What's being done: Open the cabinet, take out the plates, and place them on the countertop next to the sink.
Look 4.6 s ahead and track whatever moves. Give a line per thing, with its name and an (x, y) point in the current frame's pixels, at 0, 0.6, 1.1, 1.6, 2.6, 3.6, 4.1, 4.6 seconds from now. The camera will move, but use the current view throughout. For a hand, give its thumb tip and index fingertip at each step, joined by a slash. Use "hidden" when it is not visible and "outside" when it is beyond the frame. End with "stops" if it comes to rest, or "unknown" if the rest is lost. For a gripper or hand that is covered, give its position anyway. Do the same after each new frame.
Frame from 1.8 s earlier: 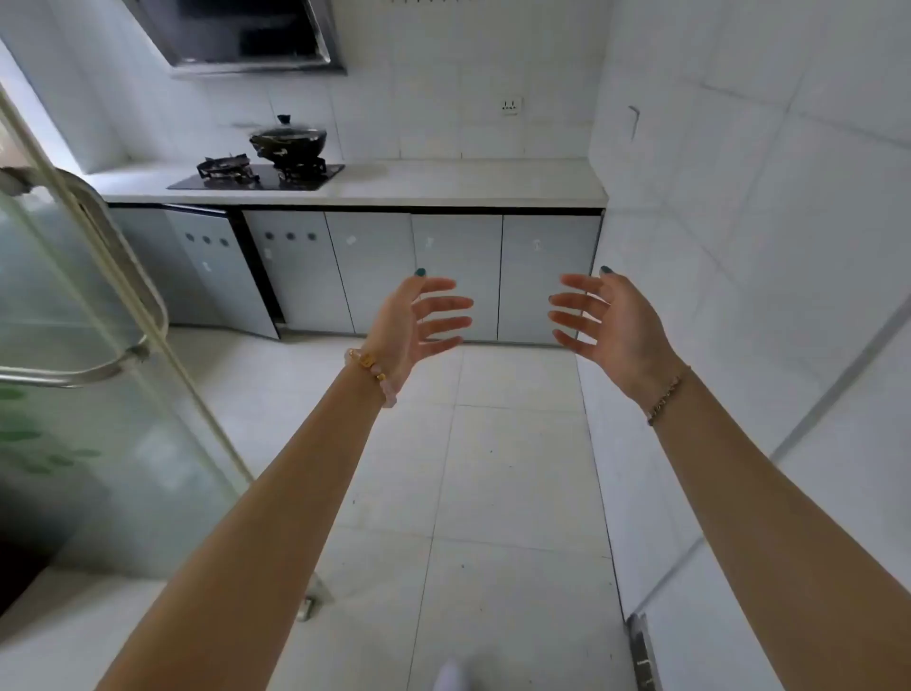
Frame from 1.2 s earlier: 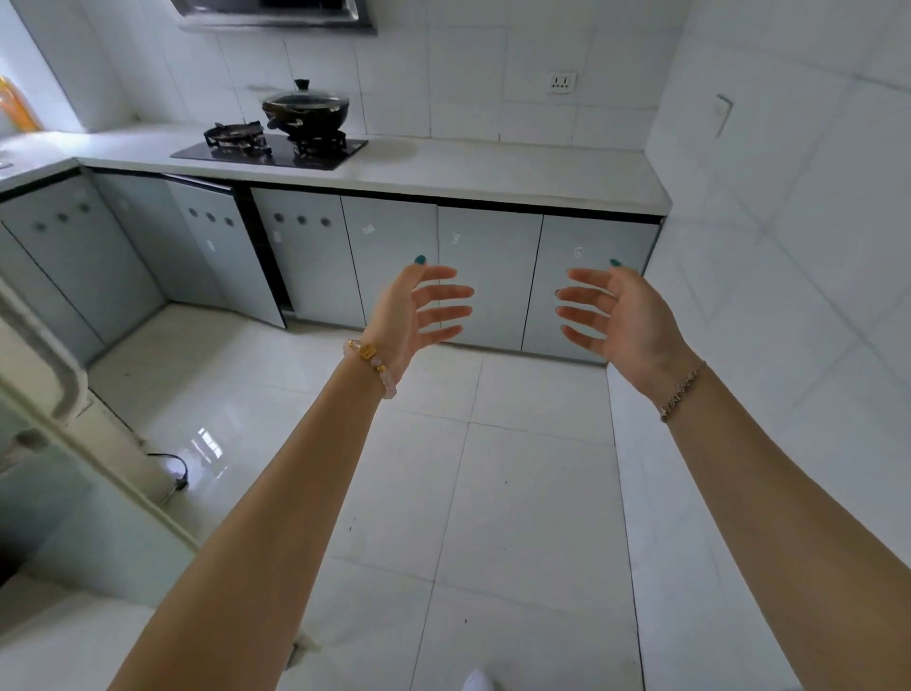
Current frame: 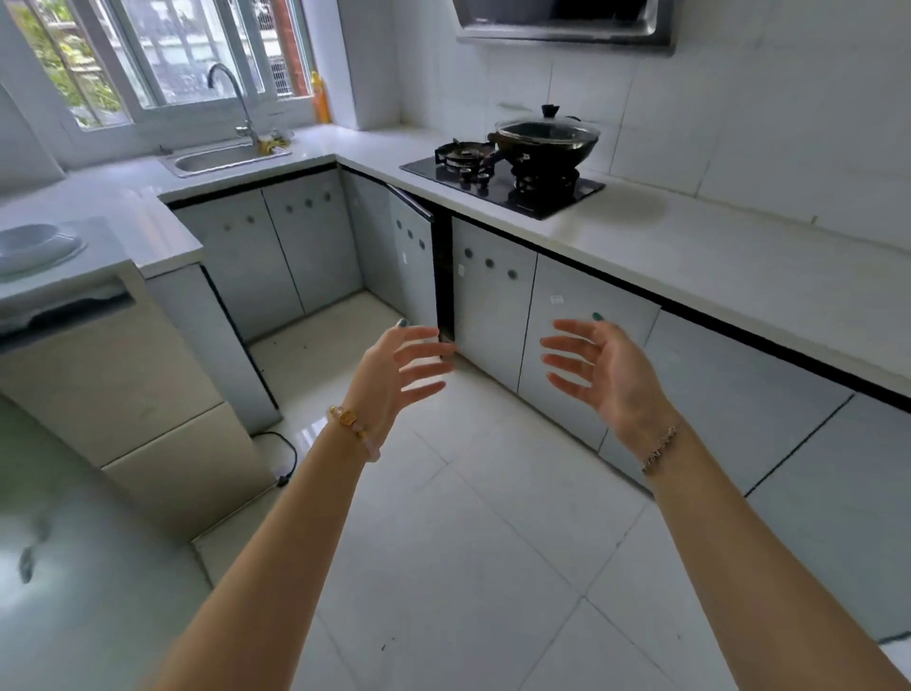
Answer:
left hand: (407, 327)/(442, 337) (355, 239)/(378, 242) (305, 187)/(325, 190) (278, 167)/(297, 169) (212, 172)/(226, 173) (196, 204)/(200, 203) (208, 233)/(205, 231) (199, 249)/(188, 250)
right hand: (590, 320)/(547, 328) (470, 229)/(447, 239) (394, 178)/(375, 186) (352, 149)/(338, 155) (259, 150)/(251, 159) (193, 177)/(194, 185) (200, 192)/(201, 200) (203, 205)/(204, 212)

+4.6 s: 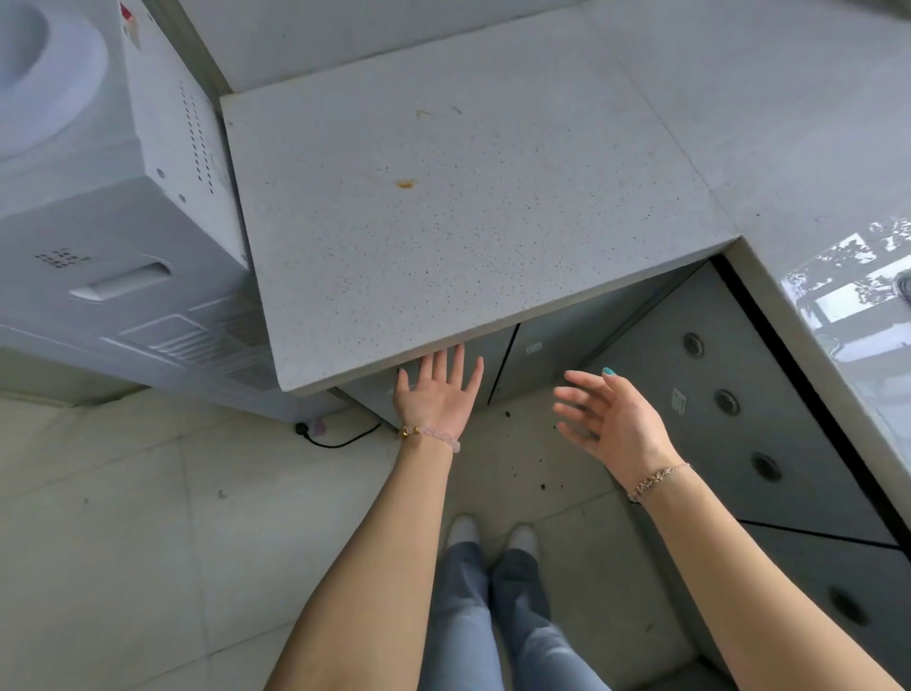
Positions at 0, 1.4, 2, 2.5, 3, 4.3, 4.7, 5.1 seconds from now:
grey cabinet door with black frame: (427, 382) (440, 428) (369, 490) (372, 480) stops
left hand: (408, 365)/(440, 338) (429, 436)/(456, 407) (283, 538)/(345, 526) (305, 526)/(345, 517) (384, 493)/(411, 476) (416, 412)/(430, 402) (415, 413)/(429, 405) (420, 425)/(435, 415)
right hand: (597, 371)/(561, 376) (667, 381)/(629, 395) (552, 421)/(519, 443) (529, 455)/(490, 477) (569, 446)/(527, 464) (471, 356)/(454, 361) (444, 340)/(437, 345) (446, 360)/(444, 356)

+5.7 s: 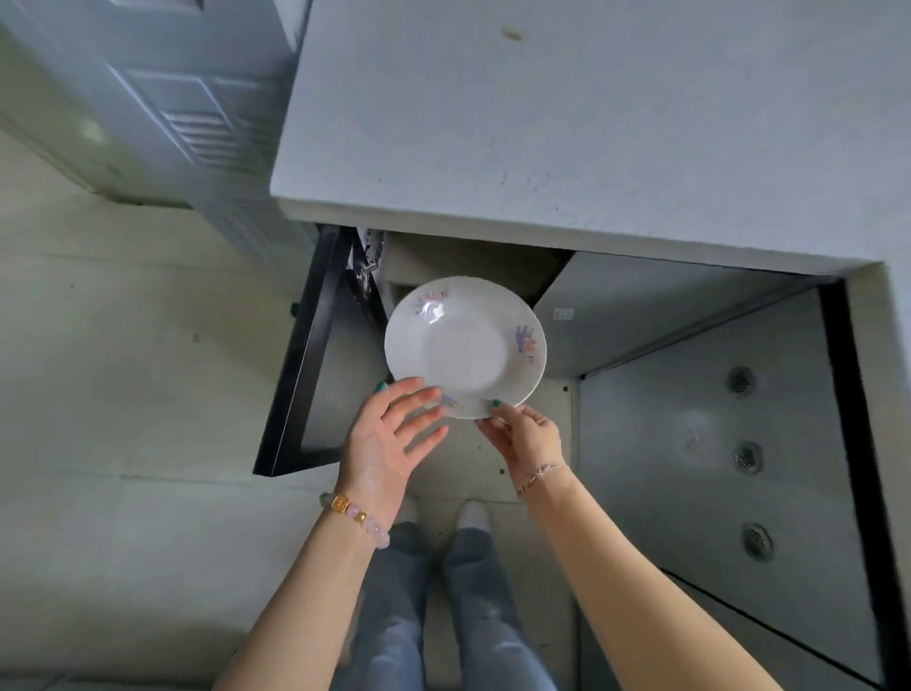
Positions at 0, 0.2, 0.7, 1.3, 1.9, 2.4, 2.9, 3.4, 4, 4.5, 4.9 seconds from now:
white plate with blue and orange flowers: (465, 346) (519, 376) (674, 513) outside hidden outside outside outside outside outside outside
left hand: (394, 382)/(429, 384) (375, 368)/(419, 367) (297, 310)/(366, 308) (502, 189)/(565, 209) outside outside outside outside outside outside outside
right hand: (490, 407)/(494, 409) (540, 425)/(552, 439) (615, 494)/(634, 511) (848, 509)/(846, 521) outside outside outside outside outside outside outside

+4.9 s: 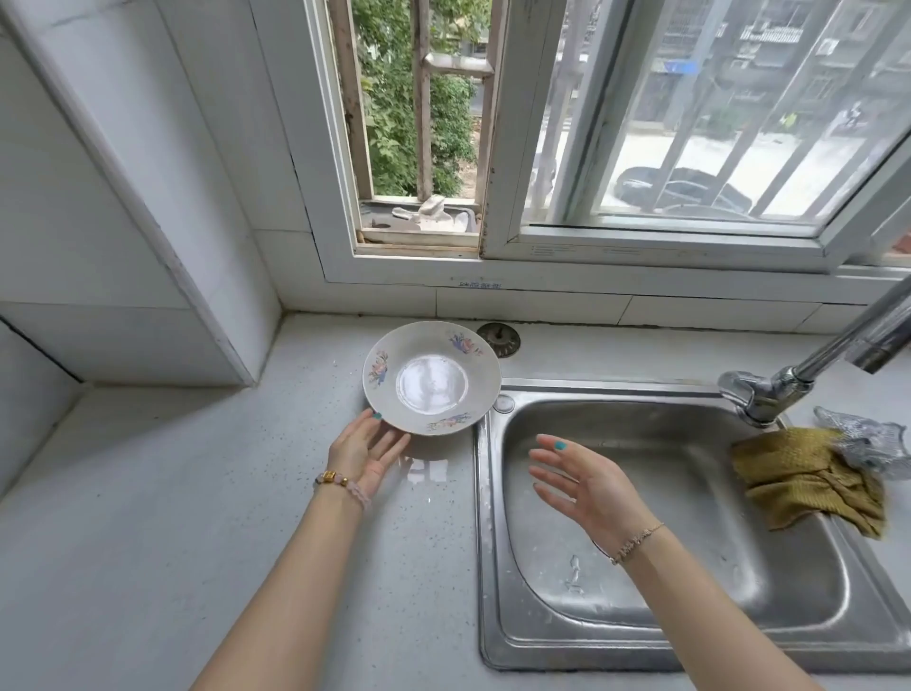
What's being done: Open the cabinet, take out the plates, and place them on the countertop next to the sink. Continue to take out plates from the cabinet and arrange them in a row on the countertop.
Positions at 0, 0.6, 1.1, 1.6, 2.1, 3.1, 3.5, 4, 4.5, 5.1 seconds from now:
left hand: (387, 425)/(381, 414) (392, 480)/(419, 471) outside outside unknown
right hand: (555, 446)/(536, 438) (588, 476)/(560, 475) (637, 638)/(620, 663) outside outside outside outside outside outside outside

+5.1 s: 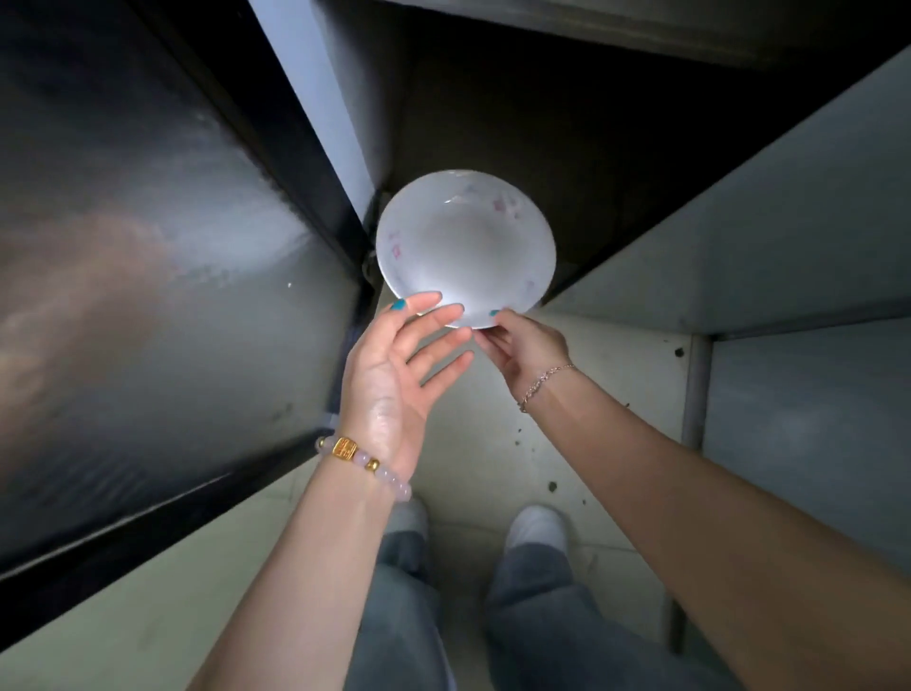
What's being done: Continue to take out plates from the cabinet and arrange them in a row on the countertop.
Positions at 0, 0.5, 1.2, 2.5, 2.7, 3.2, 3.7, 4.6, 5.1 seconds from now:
white plate with small pink flowers: (465, 249) (688, 285) hidden hidden hidden hidden hidden hidden hidden
right hand: (487, 315)/(485, 306) (721, 511)/(739, 515) unknown

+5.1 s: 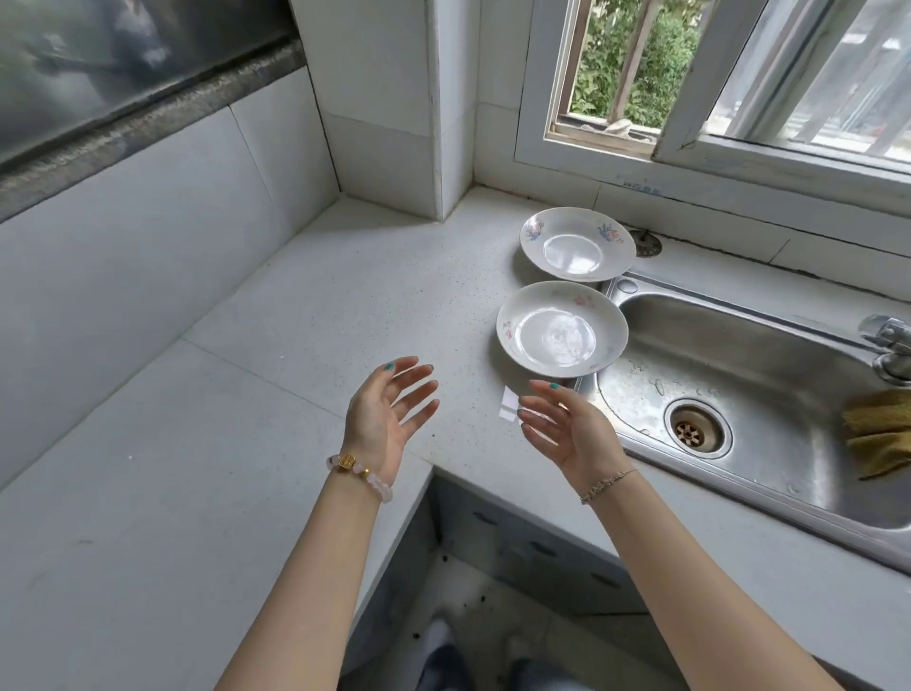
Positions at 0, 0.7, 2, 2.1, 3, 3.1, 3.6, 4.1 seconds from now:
left hand: (395, 365)/(421, 361) outside outside outside outside outside outside outside
right hand: (545, 387)/(528, 384) (454, 573)/(441, 586) outside outside outside (426, 687)/outside (393, 615)/(356, 644) (382, 597)/(342, 636)

